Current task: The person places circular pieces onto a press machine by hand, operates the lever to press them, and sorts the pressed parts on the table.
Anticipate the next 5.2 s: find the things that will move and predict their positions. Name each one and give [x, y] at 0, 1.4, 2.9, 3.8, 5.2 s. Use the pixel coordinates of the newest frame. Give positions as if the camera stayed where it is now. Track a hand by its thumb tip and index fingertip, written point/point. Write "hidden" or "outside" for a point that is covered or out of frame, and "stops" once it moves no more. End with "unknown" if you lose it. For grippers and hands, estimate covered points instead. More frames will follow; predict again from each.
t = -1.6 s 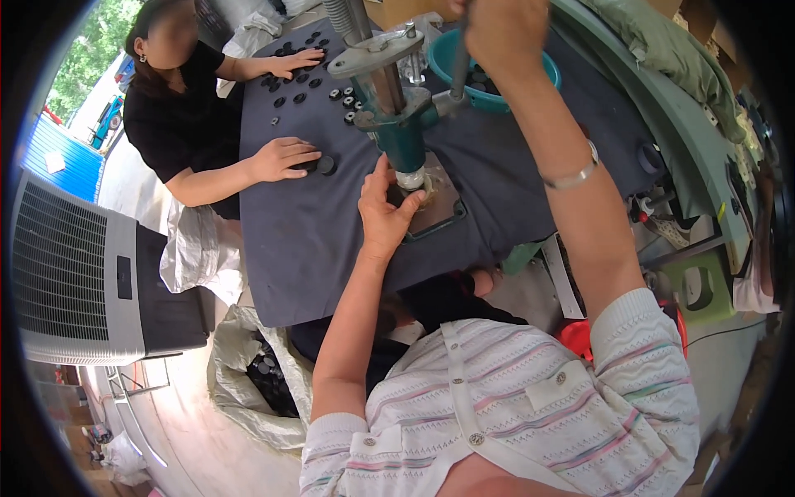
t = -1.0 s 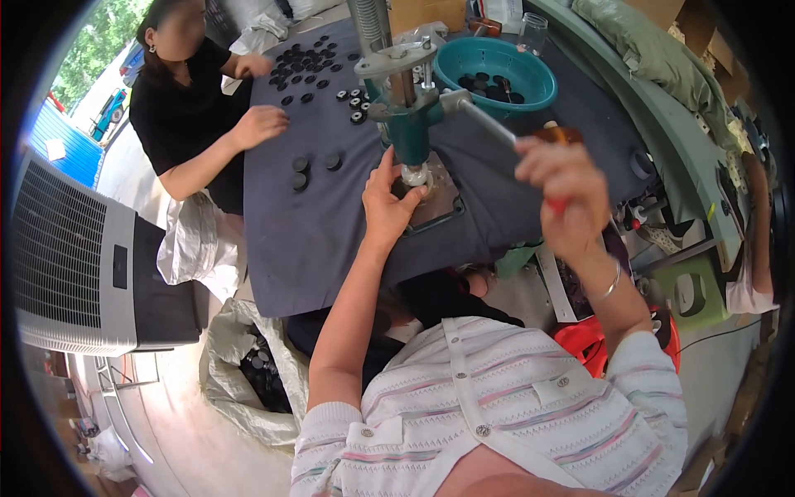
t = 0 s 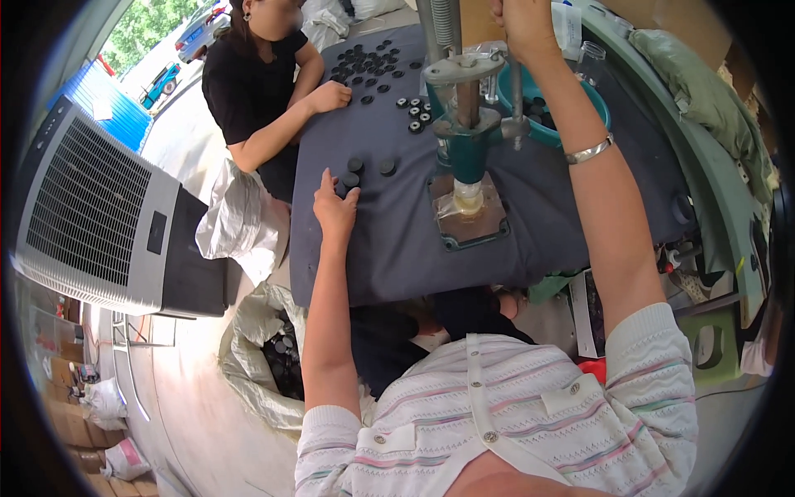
metal press lever with red grip: [515, 72] [513, 72] [545, 95] [515, 71] [521, 74]
black round plastic piece: [348, 184] [459, 204] [457, 203] hidden hidden
left hand: [356, 190]/[328, 169] [467, 213]/[447, 164] [470, 207]/[445, 159] [358, 176]/[330, 153] [367, 168]/[342, 140]
right hand: outside outside [588, 22]/[558, 25] outside outside

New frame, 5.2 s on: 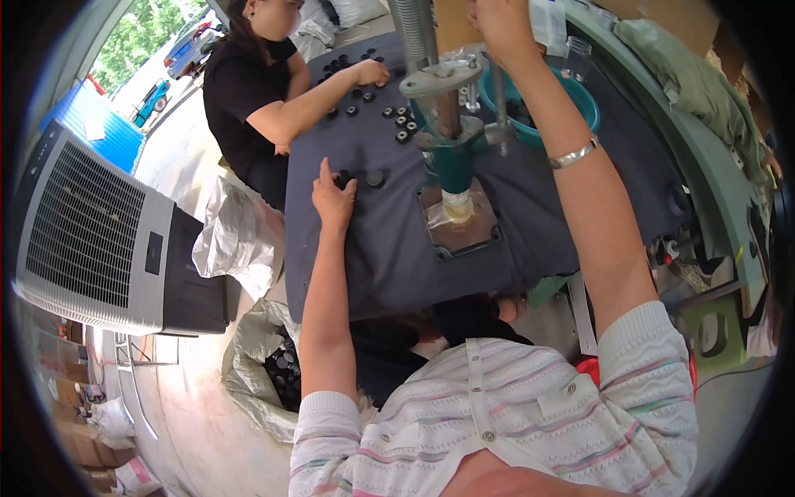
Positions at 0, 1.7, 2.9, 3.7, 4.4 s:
metal press lever with red grip: [497, 77] [513, 92] [536, 179] [531, 145] [514, 72]
black round plastic piece: [343, 179] [442, 213] [442, 211] [437, 214] [449, 210]
left hand: [352, 183]/[326, 157] [455, 216]/[425, 169] [455, 218]/[428, 169] [449, 220]/[422, 171] [459, 211]/[431, 162]
right hand: outside outside/[513, 4] [589, 259]/[577, 245] [602, 155]/[576, 151] [505, 8]/[495, 3]

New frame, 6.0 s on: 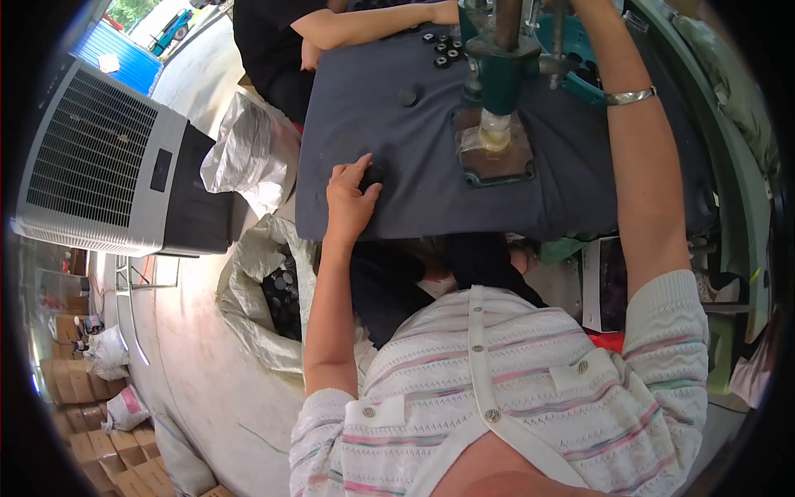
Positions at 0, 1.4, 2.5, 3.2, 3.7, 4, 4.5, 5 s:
metal press lever with red grip: [559, 22] [561, 20] [552, 17] [557, 19] [556, 21] [551, 20] [556, 20] [597, 77]
black round plastic piece: [407, 97] [407, 97] [399, 98] [409, 101] [403, 106] [464, 136] [481, 142] [482, 140]
left hand: [376, 188]/[369, 152] [298, 209]/[281, 191] [409, 108]/[403, 90] [413, 109]/[412, 93] [408, 116]/[393, 85] [471, 145]/[454, 91] [493, 147]/[471, 94] [494, 148]/[469, 94]
right hand: outside outside outside outside outside outside outside [696, 130]/[663, 127]

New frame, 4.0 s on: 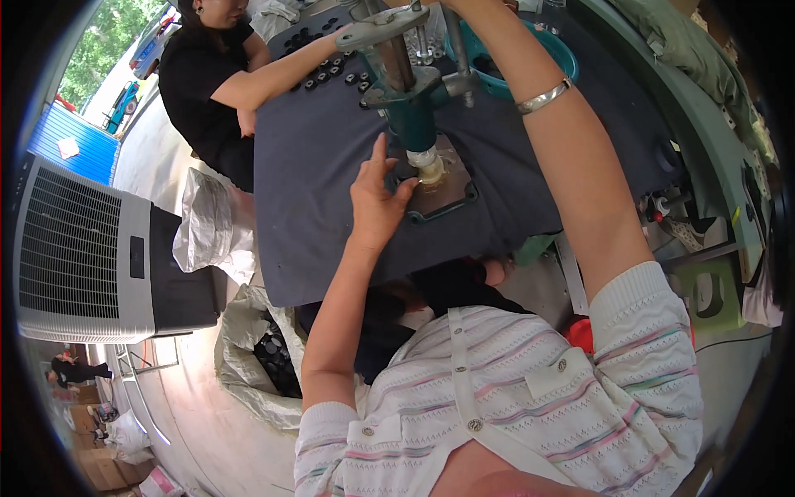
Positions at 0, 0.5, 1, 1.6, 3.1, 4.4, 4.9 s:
metal press lever with red grip: [455, 35] [459, 34] [523, 93] [470, 25] [475, 23] [511, 45] [499, 43]
black round plastic piece: [400, 176] [418, 178] [418, 174] [412, 174] hidden hidden hidden
bunch of black wheels with metal bearings: [363, 86] [363, 86] [363, 86] [363, 86] [363, 86] [368, 85] [331, 132]
left hand: [411, 182]/[380, 134] [433, 178]/[398, 132] [434, 178]/[397, 132] [428, 177]/[391, 132] [419, 203]/[393, 171] [399, 88]/[384, 80] [360, 149]/[354, 123]
right hand: outside outside [623, 118]/[583, 126] outside outside outside outside

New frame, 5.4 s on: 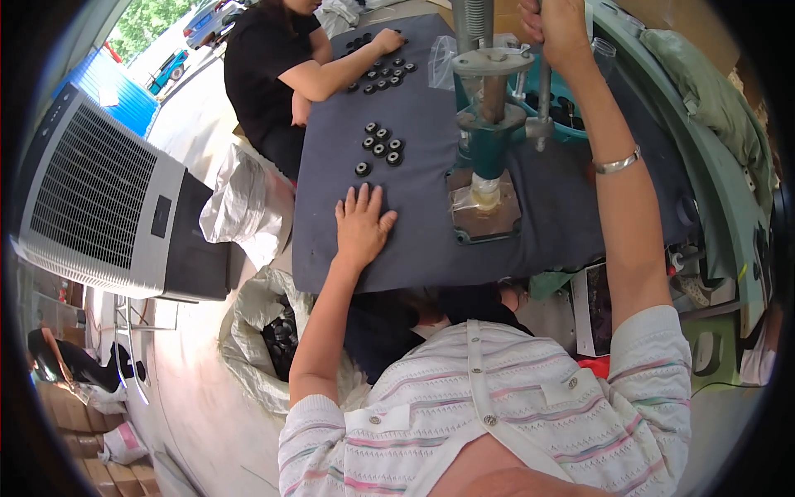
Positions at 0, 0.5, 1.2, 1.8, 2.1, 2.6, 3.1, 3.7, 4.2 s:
metal press lever with red grip: [545, 75] [539, 54] [594, 32] [594, 32] [594, 32] hidden hidden hidden hidden
white woven sack: [246, 203] [246, 203] [238, 205] [250, 213] [267, 225] [291, 243] [290, 250] [294, 247] [294, 241]
left hand: [392, 213]/[376, 187] [393, 218]/[377, 194] [235, 223]/[220, 215] [270, 234]/[270, 228] [282, 244]/[282, 234] [330, 277]/[323, 265] [321, 275]/[322, 279] [318, 272]/[323, 276] [307, 286]/[300, 279]
right hand: outside outside [317, 232]/[324, 233] [322, 245]/[324, 243] [324, 237]/[327, 236] [284, 220]/[294, 185] [298, 215]/[300, 203] [293, 204]/[295, 199] [296, 205]/[299, 199]

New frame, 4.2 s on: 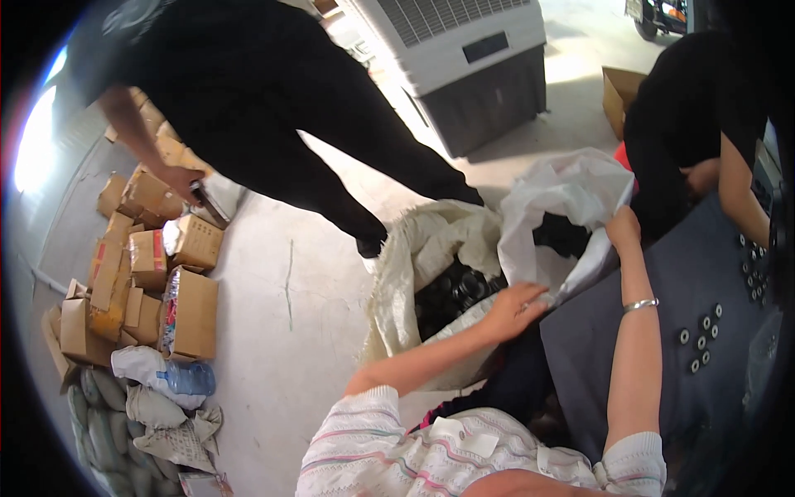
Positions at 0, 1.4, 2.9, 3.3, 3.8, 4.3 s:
white woven sack: [565, 227] [566, 216] [578, 197] [585, 194] [581, 208] [589, 224]
handful of black plastic caps: hidden hidden hidden [559, 224] [550, 232] [536, 226]
left hand: [541, 306]/[545, 288] [531, 244]/[539, 240] [584, 247]/[587, 247] [583, 247]/[586, 246] [570, 230]/[570, 228] [537, 221]/[542, 211]
right hand: [608, 220]/[613, 218] [595, 205]/[592, 198] [593, 226]/[599, 218] [594, 222]/[597, 212] [604, 214]/[608, 205] [605, 193]/[609, 189]

